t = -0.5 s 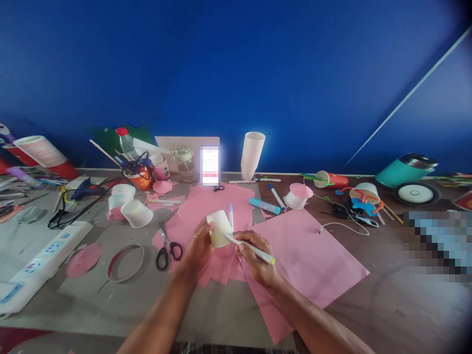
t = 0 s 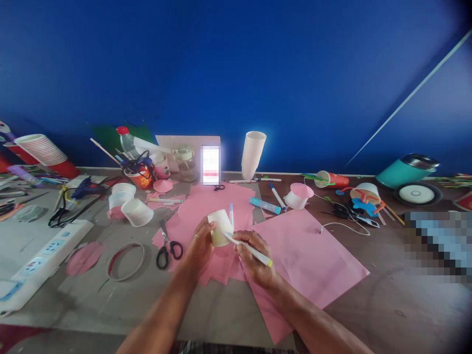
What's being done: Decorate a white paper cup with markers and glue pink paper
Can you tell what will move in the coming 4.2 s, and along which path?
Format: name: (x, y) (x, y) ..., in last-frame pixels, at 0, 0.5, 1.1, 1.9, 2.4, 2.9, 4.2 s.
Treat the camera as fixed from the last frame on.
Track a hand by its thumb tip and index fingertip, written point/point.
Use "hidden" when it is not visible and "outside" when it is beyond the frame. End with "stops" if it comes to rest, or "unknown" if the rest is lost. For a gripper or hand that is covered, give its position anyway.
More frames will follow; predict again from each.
white marker with yellow end: (250, 250) (249, 250) (254, 246) (253, 245) (251, 248) (261, 236) (251, 236)
right hand: (239, 243)/(233, 240) (238, 244)/(232, 240) (242, 239)/(236, 238) (241, 238)/(236, 236) (239, 241)/(233, 239) (252, 229)/(248, 216) (239, 237)/(241, 219)

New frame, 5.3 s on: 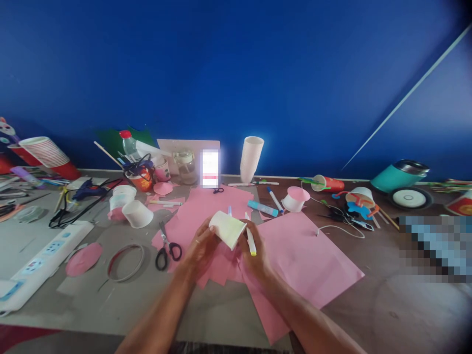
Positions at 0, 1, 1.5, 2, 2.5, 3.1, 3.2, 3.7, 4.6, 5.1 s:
white paper cup with yellow coloring: (228, 229) (232, 226) (233, 228) (232, 230) (234, 225) (239, 229) (238, 229) stops
white marker with yellow end: (250, 238) (256, 234) stops
left hand: (216, 225)/(222, 215) (219, 224)/(222, 219) (218, 224)/(216, 226) (218, 223)/(216, 228) (216, 222)/(216, 221) (222, 230)/(220, 229) (222, 229)/(219, 229) (224, 229)/(222, 219) (219, 225)/(217, 229) (218, 225)/(216, 227)
right hand: (240, 232)/(240, 223) (244, 226)/(243, 227) (247, 226)/(246, 219) (250, 228)/(248, 217) (250, 224)/(246, 219) (249, 226)/(248, 221) (248, 226)/(248, 222) (244, 225)/(246, 226) (249, 233)/(248, 219) (247, 233)/(245, 221)

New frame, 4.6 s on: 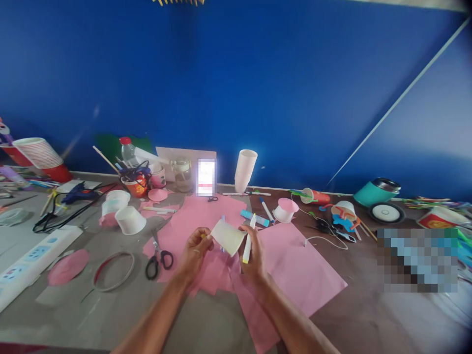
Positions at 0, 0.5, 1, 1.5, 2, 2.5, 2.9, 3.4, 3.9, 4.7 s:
white paper cup with yellow coloring: (228, 236) (227, 240) (223, 234) (228, 228) (229, 224) (218, 228) (209, 221) (212, 217) stops
white marker with yellow end: (249, 241) (248, 241) (246, 245) (250, 243) (248, 241) (235, 242) (224, 246) (233, 270) (227, 266) (226, 260)
yellow marker cap: (204, 237) (203, 236) (206, 235) (204, 232) (204, 228) (196, 230) (196, 231) (200, 235) (206, 236) (213, 236)
left hand: (212, 234)/(209, 237) (211, 233)/(209, 235) (213, 233)/(214, 227) (209, 232)/(207, 220) (207, 228)/(207, 225) (206, 230)/(200, 226) (205, 229)/(200, 228) (203, 227)/(202, 229) (205, 227)/(205, 231) (210, 233)/(216, 229)
right hand: (240, 242)/(240, 228) (239, 242)/(237, 230) (238, 242)/(235, 234) (242, 237)/(239, 234) (242, 237)/(239, 232) (231, 241)/(227, 239) (222, 247)/(215, 239) (223, 267)/(216, 258) (222, 269)/(211, 257) (220, 260)/(208, 248)

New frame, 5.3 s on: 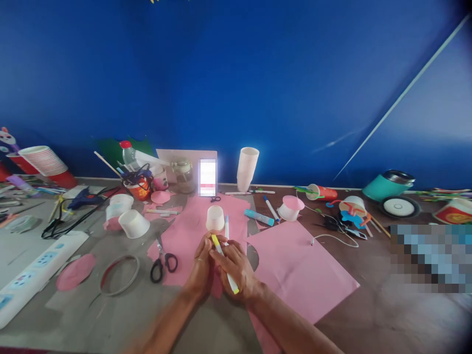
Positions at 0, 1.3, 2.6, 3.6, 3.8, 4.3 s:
white marker with yellow end: (227, 268) (238, 228) stops
yellow marker cap: (215, 241) (238, 216) stops
pink paper circle: hidden hidden (228, 253) (232, 244) (228, 252) (219, 252)
left hand: (211, 238)/(219, 234) (202, 239)/(202, 233) (220, 233)/(229, 233) (230, 246)/(229, 248) (228, 244)/(217, 251) (213, 238)/(212, 247)
right hand: (221, 263)/(206, 251) (247, 236)/(246, 220) (238, 240)/(238, 227) (243, 235)/(247, 220) (239, 237)/(239, 223) (265, 228)/(268, 213)

